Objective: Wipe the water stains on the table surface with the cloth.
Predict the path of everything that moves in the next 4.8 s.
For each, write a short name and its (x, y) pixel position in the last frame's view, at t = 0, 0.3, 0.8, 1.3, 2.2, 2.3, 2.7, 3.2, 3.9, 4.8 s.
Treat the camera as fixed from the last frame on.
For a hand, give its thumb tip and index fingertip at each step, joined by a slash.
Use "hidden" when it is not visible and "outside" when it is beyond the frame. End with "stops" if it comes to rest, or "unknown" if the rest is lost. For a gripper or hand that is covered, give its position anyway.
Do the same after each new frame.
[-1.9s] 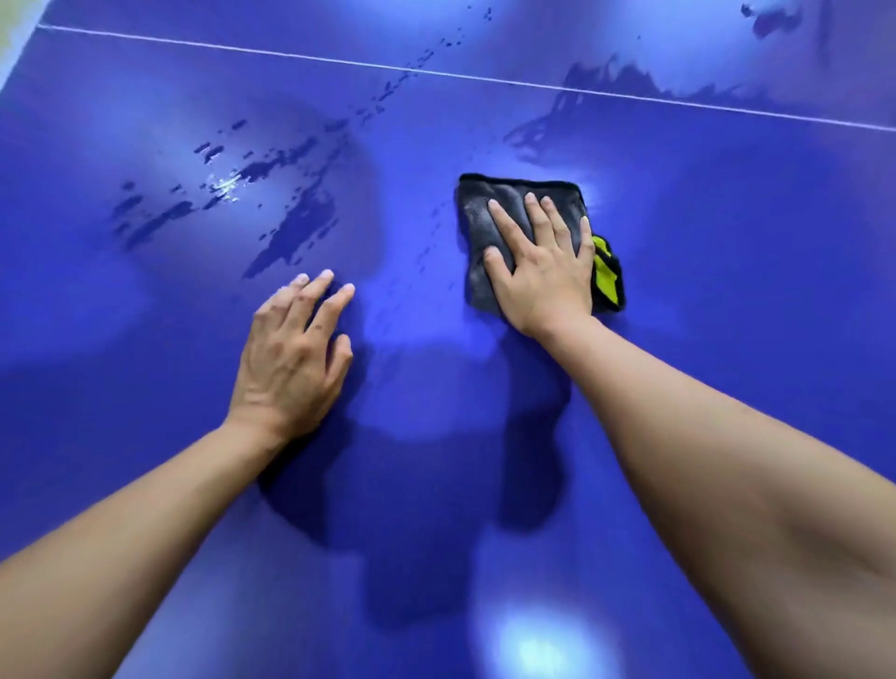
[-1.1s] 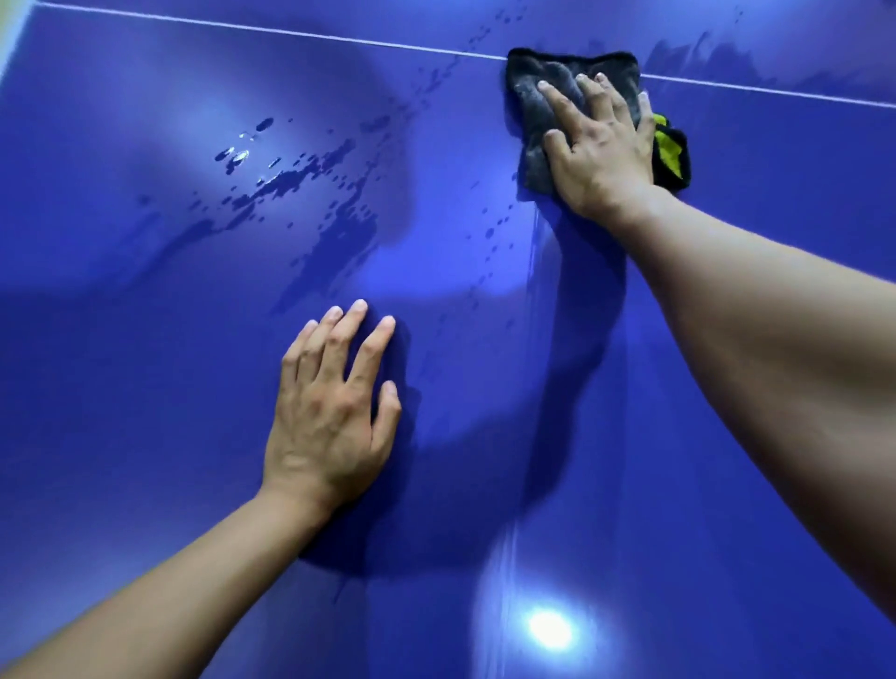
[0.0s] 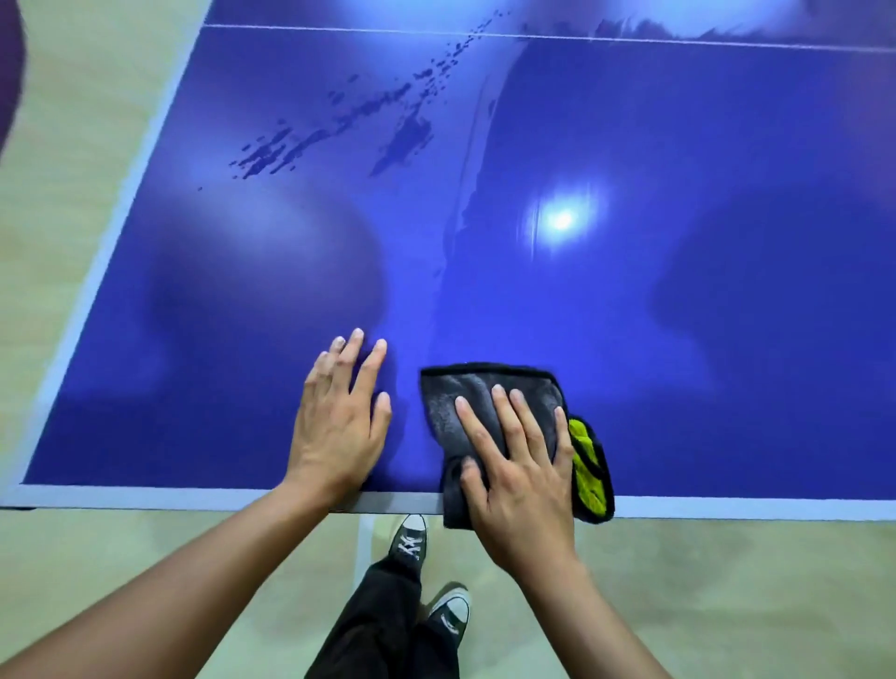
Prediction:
dark gray and yellow cleaning cloth: (507, 445) (496, 417) (483, 202) (499, 65) (442, 141) (437, 177) (410, 375) (385, 405) (394, 120) (352, 95)
left hand: (380, 393)/(373, 349) (374, 399)/(371, 362) (374, 204)/(368, 169) (374, 169)/(365, 141) (362, 161)/(356, 134) (353, 170)/(345, 142) (295, 393)/(291, 352) (272, 422)/(276, 380) (223, 202)/(216, 171) (226, 198)/(221, 170)
right hand: (472, 459)/(468, 400) (457, 426)/(457, 372) (453, 206)/(453, 170) (472, 67)/(477, 41) (418, 145)/(413, 114) (412, 181)/(406, 151) (377, 387)/(372, 338) (352, 418)/(347, 365) (366, 126)/(371, 95) (324, 102)/(325, 75)

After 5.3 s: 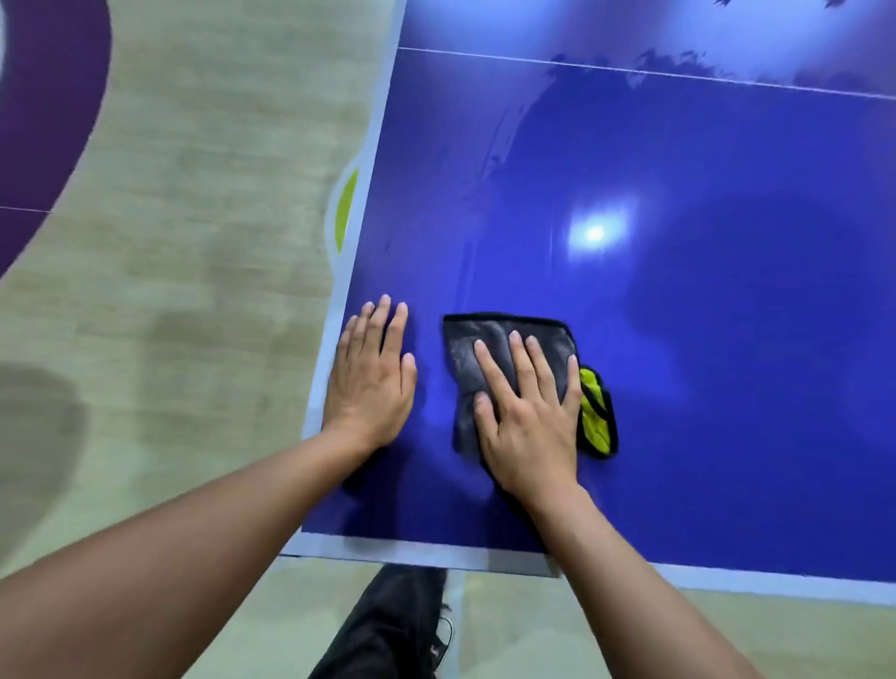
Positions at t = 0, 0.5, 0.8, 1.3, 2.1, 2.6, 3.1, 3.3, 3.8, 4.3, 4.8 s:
dark gray and yellow cleaning cloth: (521, 388) (489, 471) (477, 325) (513, 126) (425, 65) (394, 217) (351, 497) (360, 501) (568, 401) (658, 321) (791, 165)
left hand: (404, 357)/(395, 312) (366, 507)/(366, 450) (378, 391)/(372, 340) (411, 195)/(406, 160) (413, 190)/(406, 157) (332, 302)/(340, 269) (253, 525)/(264, 488) (279, 532)/(287, 493) (432, 441)/(436, 416) (546, 335)/(545, 320) (634, 218)/(618, 196)
right hand: (485, 395)/(486, 345) (448, 476)/(450, 418) (447, 331)/(443, 288) (484, 128)/(488, 98) (401, 69)/(392, 46) (369, 228)/(358, 194) (312, 518)/(301, 465) (322, 515)/(316, 462) (518, 396)/(554, 345) (623, 318)/(647, 275) (766, 161)/(775, 137)

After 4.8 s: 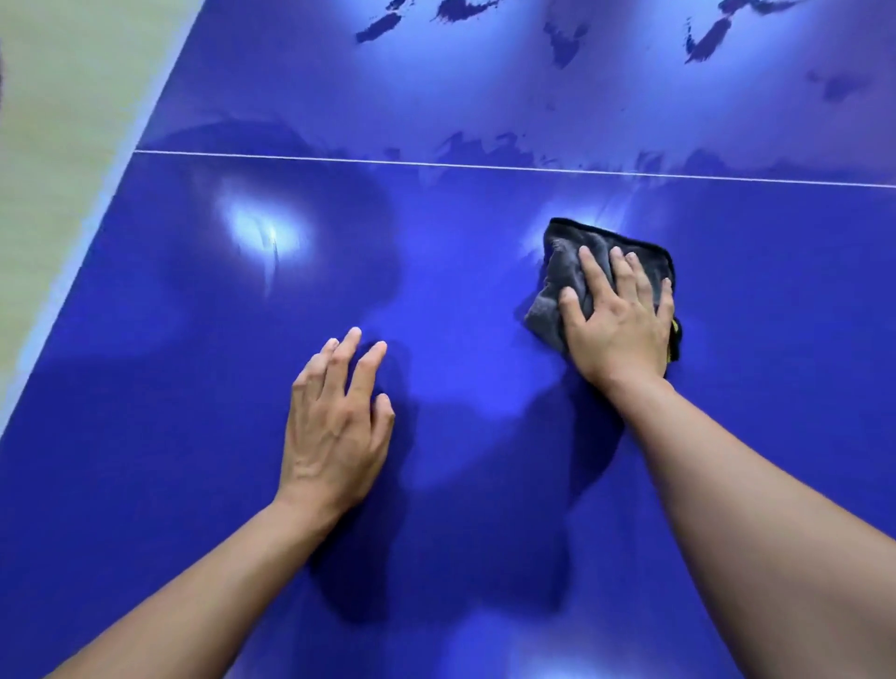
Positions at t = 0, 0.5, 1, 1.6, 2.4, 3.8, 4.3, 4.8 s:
dark gray and yellow cleaning cloth: (606, 293) (595, 236) (178, 225) (330, 216) (526, 271) (607, 358) (598, 402) (119, 453)
left hand: (374, 396)/(371, 354) (288, 368)/(279, 327) (175, 406)/(170, 362) (261, 427)/(261, 378) (278, 454)/(276, 391) (289, 544)/(282, 482) (254, 567)/(247, 500) outside/(40, 669)
right hand: (571, 290)/(592, 251) (555, 228)/(587, 201) (139, 234)/(133, 194) (298, 212)/(301, 176) (493, 273)/(507, 236) (575, 365)/(586, 317) (562, 408)/(577, 356) (74, 481)/(76, 417)

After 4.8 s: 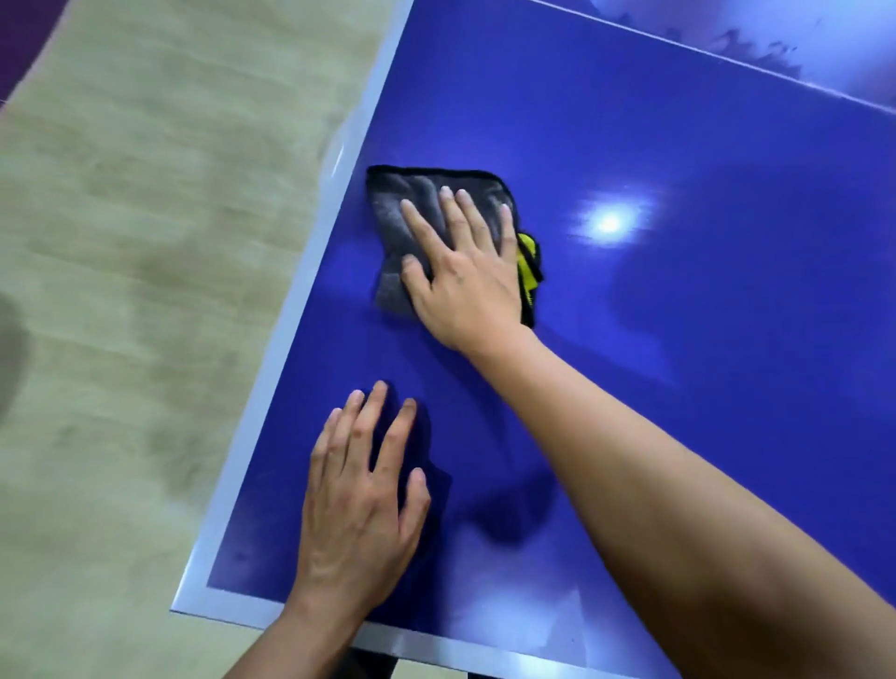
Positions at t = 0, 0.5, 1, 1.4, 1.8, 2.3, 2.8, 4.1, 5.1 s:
dark gray and yellow cleaning cloth: (451, 245) (459, 284) (881, 416) outside (589, 388) (315, 397) (752, 498) (296, 460) (764, 481)
left hand: (409, 465)/(401, 402) (531, 540)/(520, 466) (583, 584)/(572, 513) (592, 606)/(586, 526) (332, 650)/(320, 568) outside/(291, 597) outside/(424, 635) outside/(169, 607) (536, 568)/(532, 495)
right hand: (415, 259)/(414, 204) (433, 303)/(420, 252) (853, 419)/(863, 370) (864, 442)/(881, 394) (551, 395)/(568, 338) (275, 419)/(267, 358) (724, 505)/(731, 443) (256, 473)/(257, 404) (725, 475)/(754, 425)

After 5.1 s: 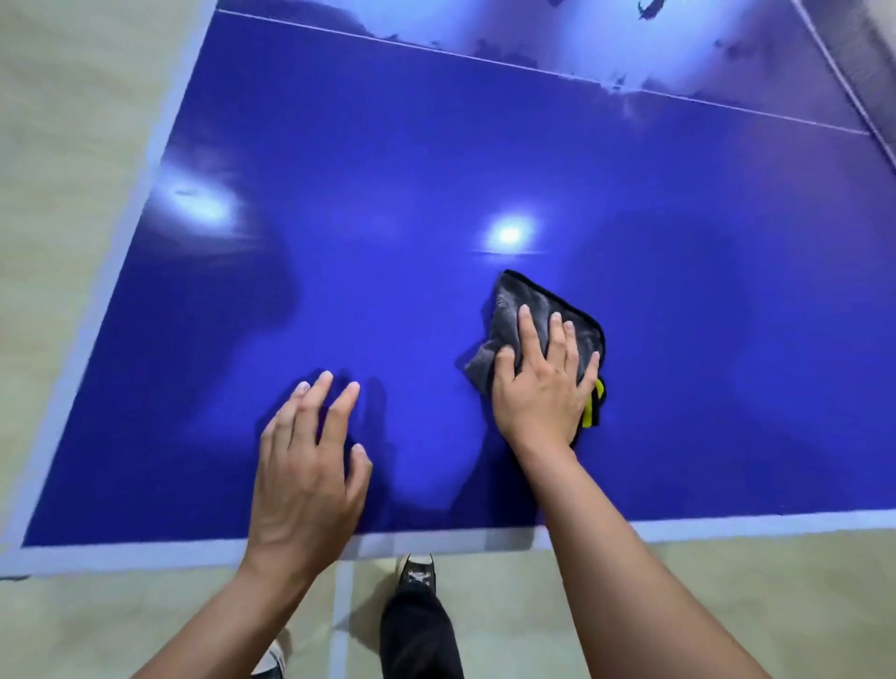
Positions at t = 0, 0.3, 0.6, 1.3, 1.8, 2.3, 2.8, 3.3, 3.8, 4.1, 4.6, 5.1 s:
dark gray and yellow cleaning cloth: (540, 350) (585, 231) (597, 180) (440, 130) (287, 67) (193, 191) (104, 472) (43, 558) outside outside outside outside
left hand: (349, 447)/(342, 393) (397, 365)/(380, 326) (391, 311)/(371, 277) (236, 258)/(218, 227) (152, 272)/(158, 235) (98, 352)/(100, 299) outside outside outside outside outside outside
right hand: (510, 351)/(528, 311) (560, 230)/(574, 204) (573, 176)/(586, 155) (411, 134)/(420, 106) (254, 65)/(264, 44) (163, 199)/(160, 161) (34, 517)/(61, 432) (37, 568)/(33, 520) outside outside outside outside

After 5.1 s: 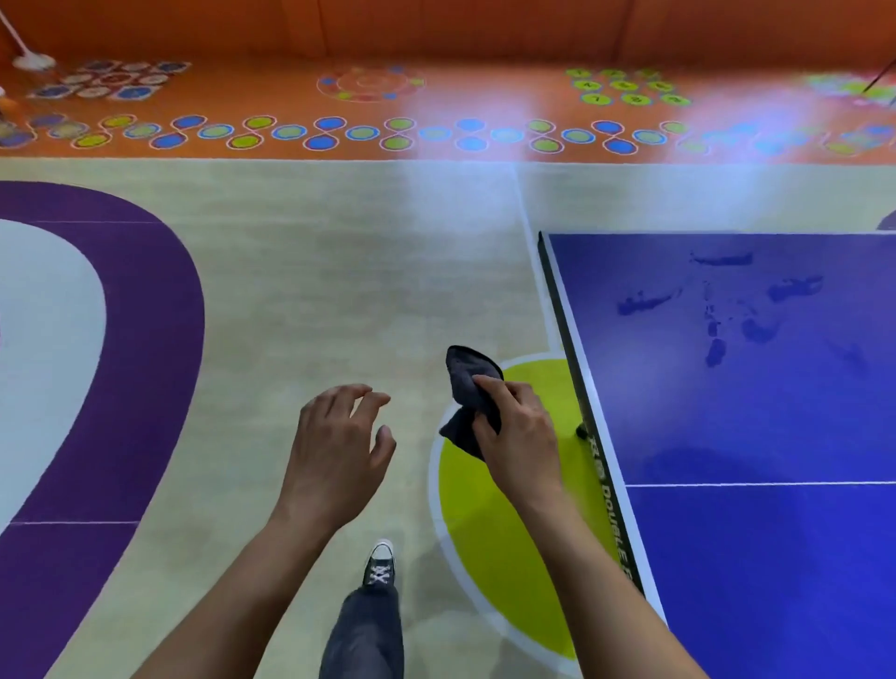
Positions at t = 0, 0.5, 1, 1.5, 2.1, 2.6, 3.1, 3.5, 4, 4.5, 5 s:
dark gray and yellow cleaning cloth: (476, 403) (493, 257) (547, 193) (606, 176) (639, 250) (598, 263) (583, 241) (573, 248) (576, 237) (582, 259) (598, 324)
left hand: (377, 432)/(379, 404) (422, 250)/(428, 239) (497, 170)/(504, 163) (559, 134)/(567, 131) (636, 182)/(640, 197) (634, 228)/(633, 239) (632, 241)/(634, 258) (626, 245)/(633, 260) (624, 246)/(631, 260) (645, 274)/(645, 284) (664, 336)/(673, 359)
right hand: (481, 416)/(481, 381) (494, 259)/(502, 242) (548, 194)/(557, 184) (609, 169)/(616, 168) (651, 243)/(656, 260) (618, 262)/(610, 280) (595, 238)/(594, 254) (584, 247)/(580, 256) (589, 234)/(591, 244) (595, 258)/(594, 270) (614, 325)/(616, 341)

